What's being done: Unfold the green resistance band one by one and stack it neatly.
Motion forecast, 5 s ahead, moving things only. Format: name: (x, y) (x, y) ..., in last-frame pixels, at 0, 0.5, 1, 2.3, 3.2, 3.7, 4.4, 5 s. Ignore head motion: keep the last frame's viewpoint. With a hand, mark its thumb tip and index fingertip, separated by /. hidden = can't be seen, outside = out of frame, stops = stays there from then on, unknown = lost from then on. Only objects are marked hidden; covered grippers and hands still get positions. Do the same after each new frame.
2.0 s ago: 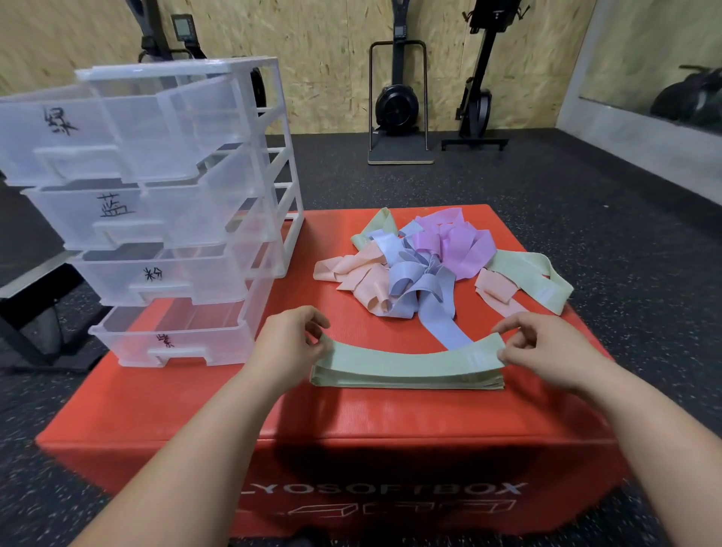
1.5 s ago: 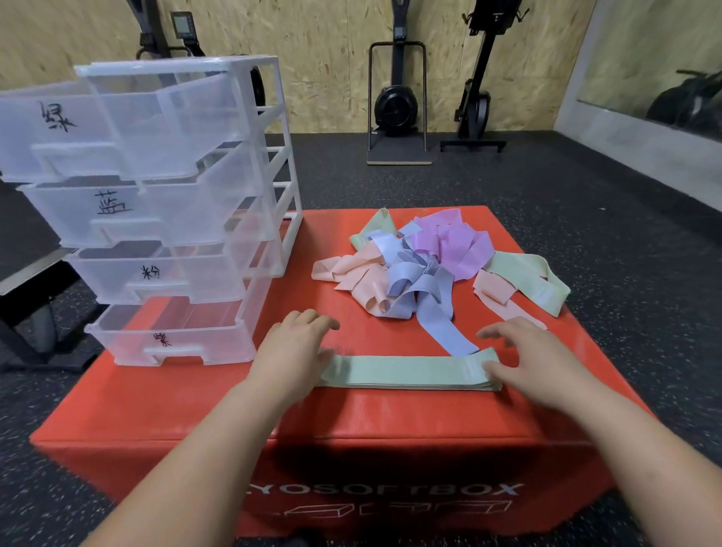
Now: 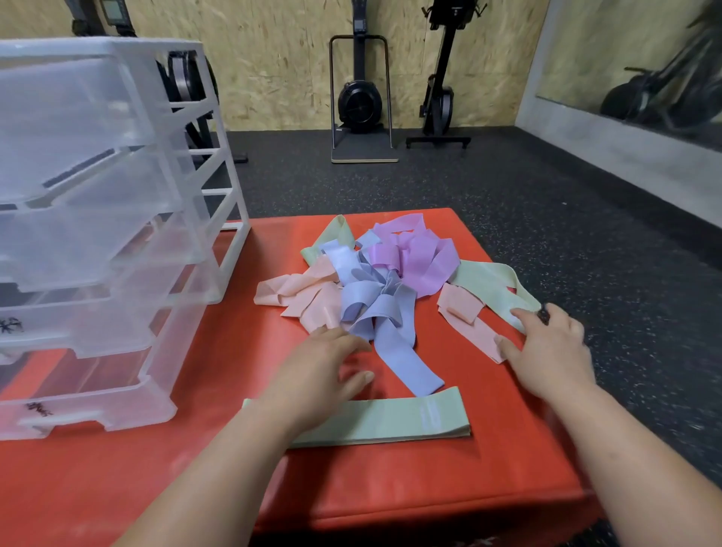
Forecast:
green resistance band: (496, 288) (483, 287) (456, 323) (416, 312) (361, 405) (363, 410) stops
left hand: (371, 371)/(369, 345) (391, 360)/(394, 342) (404, 357)/(402, 329) (330, 337)/(325, 335) (247, 398)/(252, 383) (253, 406)/(262, 383) (269, 452)/(279, 395) (273, 451)/(280, 395)
right hand: (499, 338)/(517, 313) (499, 303)/(499, 294) (496, 325)/(494, 305) (491, 296)/(490, 292) (463, 393)/(458, 372) (454, 409)/(445, 393) (448, 438)/(433, 395) (445, 448)/(425, 388)

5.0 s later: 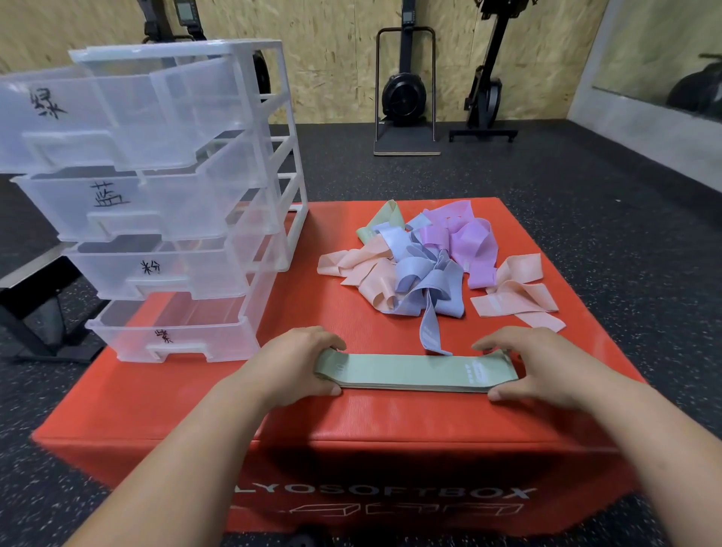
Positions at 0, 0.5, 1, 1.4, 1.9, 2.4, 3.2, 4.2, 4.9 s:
green resistance band: (382, 219) (382, 219) (382, 219) (382, 219) (382, 219) (379, 219) (421, 248) (417, 296) (409, 292)
blue resistance band: (430, 327) (430, 327) (429, 292) (452, 280) (454, 316) (454, 316) (454, 316) hidden hidden
left hand: (341, 387)/(346, 344) (366, 378)/(358, 333) (382, 327)/(375, 303) (373, 306)/(365, 283) (357, 288)/(344, 264) (352, 283)/(341, 259) (365, 297)/(358, 271) (391, 319)/(391, 291) (393, 302)/(392, 284)
right hand: (492, 398)/(474, 348) (461, 369)/(452, 326) (440, 288)/(449, 286) (465, 278)/(471, 256) (366, 249)/(366, 233) (385, 224)/(388, 227) (446, 258)/(443, 253) (468, 338)/(447, 330) (439, 303)/(436, 299)

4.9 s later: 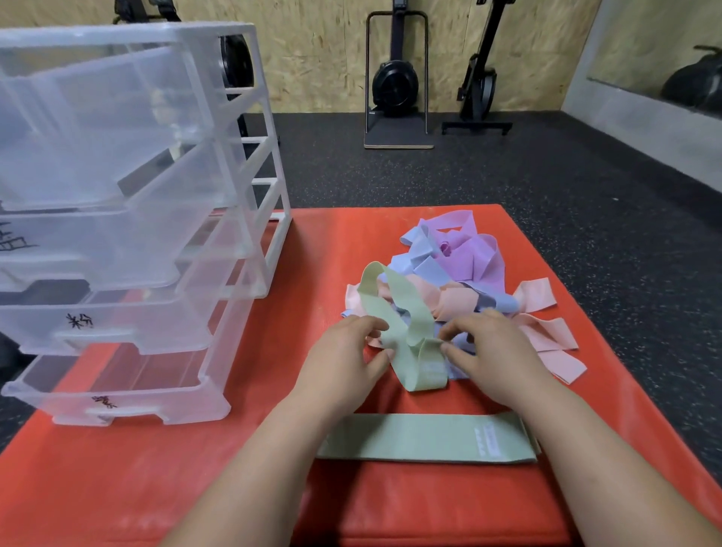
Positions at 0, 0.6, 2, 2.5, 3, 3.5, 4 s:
green resistance band: (406, 329) (421, 334) (416, 402) (413, 436) (414, 433) (415, 430) (435, 431)
stack of green resistance bands: (420, 439) (420, 439) (420, 439) (420, 439) (413, 424) (413, 422) (433, 423)
left hand: (389, 349)/(387, 326) (412, 346)/(419, 348) (303, 379)/(300, 361) (297, 411)/(309, 388) (335, 462)/(339, 396) (327, 466)/(339, 403) (368, 463)/(371, 419)
right hand: (443, 349)/(439, 344) (440, 330)/(440, 311) (527, 390)/(529, 376) (514, 423)/(513, 403) (496, 479)/(479, 409) (499, 476)/(474, 409) (501, 444)/(501, 401)

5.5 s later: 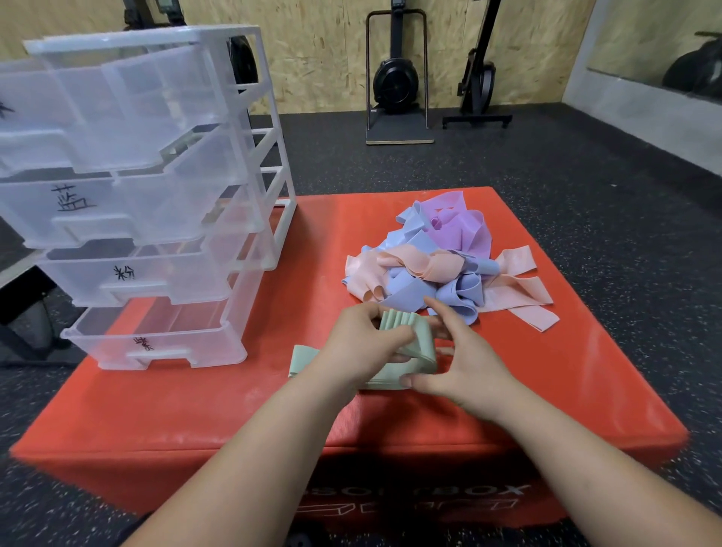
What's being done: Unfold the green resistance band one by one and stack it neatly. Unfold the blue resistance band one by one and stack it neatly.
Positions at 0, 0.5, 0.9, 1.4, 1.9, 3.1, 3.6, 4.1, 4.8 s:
stack of green resistance bands: (400, 355) (368, 348) (368, 355) (351, 367) (370, 369) (351, 349) (335, 345) (304, 292) (302, 265)
left hand: (405, 338)/(409, 328) (348, 324)/(352, 324) (340, 333)/(339, 333) (305, 345)/(297, 345) (362, 387)/(360, 347) (347, 367)/(338, 333) (342, 344)/(330, 333) (295, 292)/(279, 272) (295, 286)/(284, 260)
right hand: (402, 388)/(422, 301) (404, 376)/(397, 333) (404, 381)/(390, 329) (380, 390)/(368, 348) (377, 392)/(375, 348) (360, 356)/(367, 315) (351, 319)/(326, 278) (312, 267)/(304, 240) (303, 257)/(301, 239)

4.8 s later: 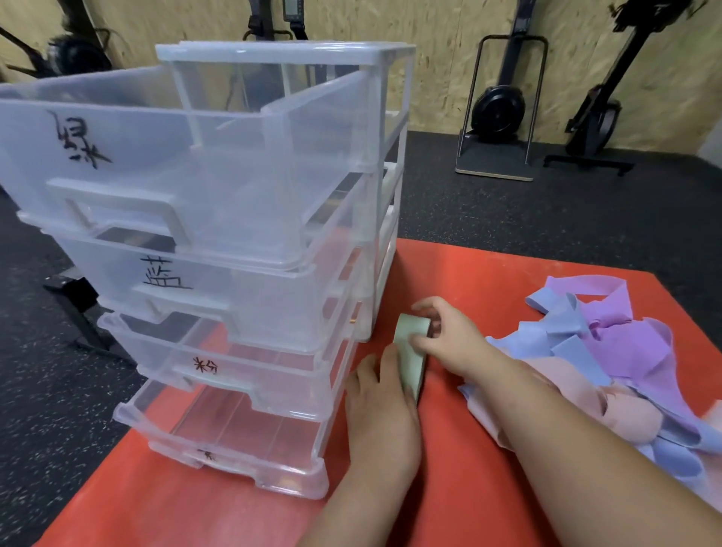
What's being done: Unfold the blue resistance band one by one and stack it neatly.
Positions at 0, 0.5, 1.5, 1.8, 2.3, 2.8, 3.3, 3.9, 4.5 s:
stack of green resistance bands: (411, 355) (412, 353) (414, 387) stops
tangled bunch of pink, blue and purple bands: (598, 372) (598, 372) (693, 359) (615, 383) (624, 391) stops
pink resistance band: hidden hidden outside (596, 439) (628, 469) outside outside outside outside
left hand: (401, 387)/(392, 347) (421, 389)/(398, 357) (538, 462)/(523, 408) (551, 469)/(534, 409) (586, 535)/(580, 457) (585, 502)/(572, 422) outside/(559, 480) outside/(580, 510) outside/(581, 499)
right hand: (414, 344)/(411, 314) (416, 336)/(410, 313) outside (642, 458)/(630, 408) (675, 458)/(666, 424) outside outside outside outside

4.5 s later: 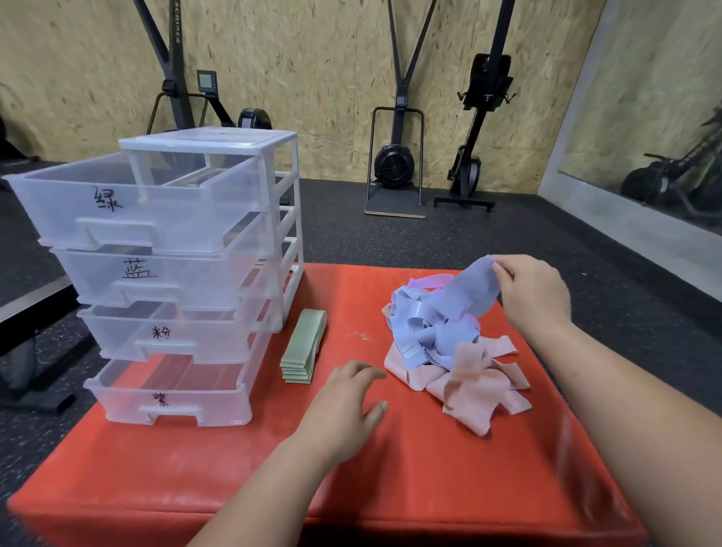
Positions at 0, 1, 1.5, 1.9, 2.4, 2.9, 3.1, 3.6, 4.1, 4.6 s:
blue resistance band: (468, 293) (404, 454) (394, 463) (418, 415) (405, 456) (421, 416) (413, 422) (397, 457) (393, 475) (398, 470)
left hand: (385, 399)/(386, 369) (373, 448)/(377, 413) (371, 429)/(372, 410) (337, 411)/(327, 409) (370, 428)/(391, 420) (400, 372)/(401, 378) (354, 352)/(358, 357) (303, 430)/(299, 425) (303, 452)/(302, 438) (320, 423)/(315, 406)
right hand: (500, 266)/(486, 265) (450, 463)/(440, 427) (416, 449)/(434, 458) (470, 420)/(473, 398) (457, 443)/(439, 431) (402, 437)/(405, 417) (416, 458)/(422, 447) (476, 491)/(465, 454) (487, 494)/(475, 456) (472, 431)/(475, 416)

